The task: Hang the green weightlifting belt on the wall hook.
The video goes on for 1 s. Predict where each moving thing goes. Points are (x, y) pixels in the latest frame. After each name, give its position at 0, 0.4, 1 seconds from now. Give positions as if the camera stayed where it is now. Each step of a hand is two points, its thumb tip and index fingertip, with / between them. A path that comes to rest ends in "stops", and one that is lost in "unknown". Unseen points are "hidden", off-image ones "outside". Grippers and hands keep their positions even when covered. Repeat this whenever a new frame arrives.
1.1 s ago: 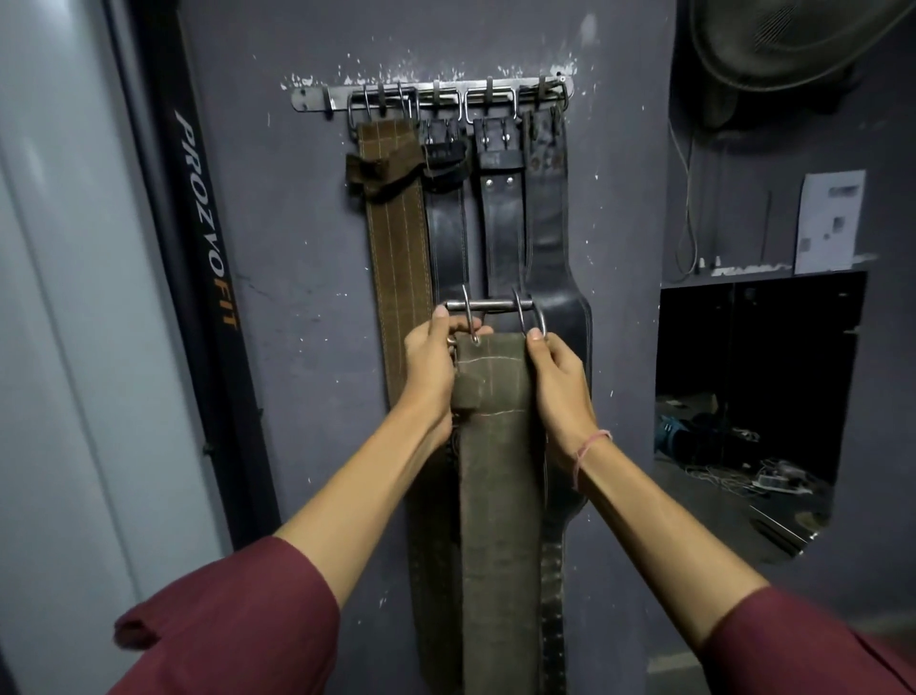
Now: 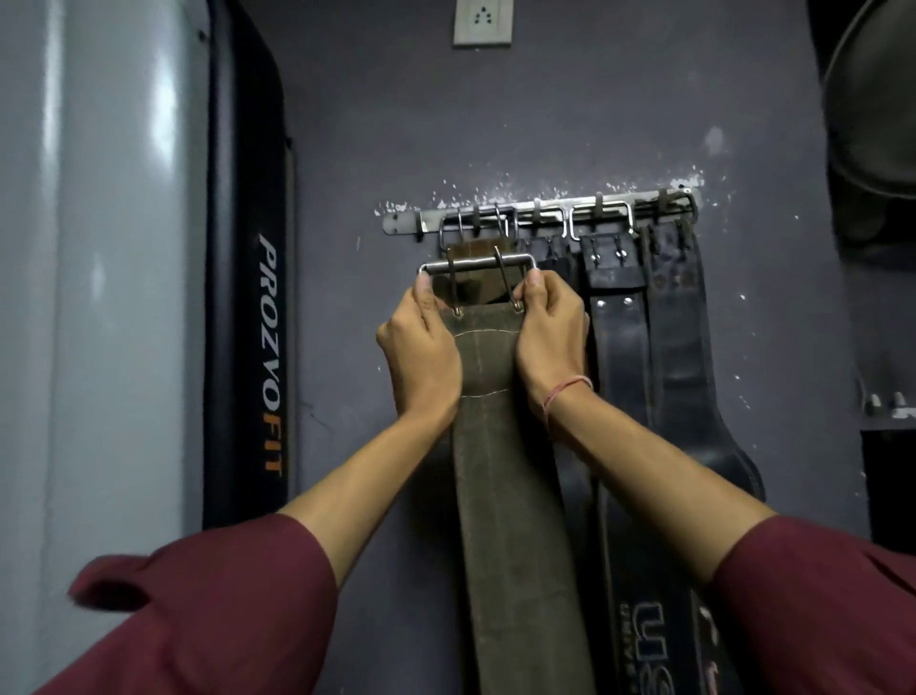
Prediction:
green weightlifting belt: (512, 480) (433, 379) (434, 375)
left hand: (417, 278)/(446, 315) (370, 194)/(388, 234) (377, 215)/(386, 251)
right hand: (536, 270)/(517, 301) (467, 197)/(454, 225) (459, 206)/(451, 229)

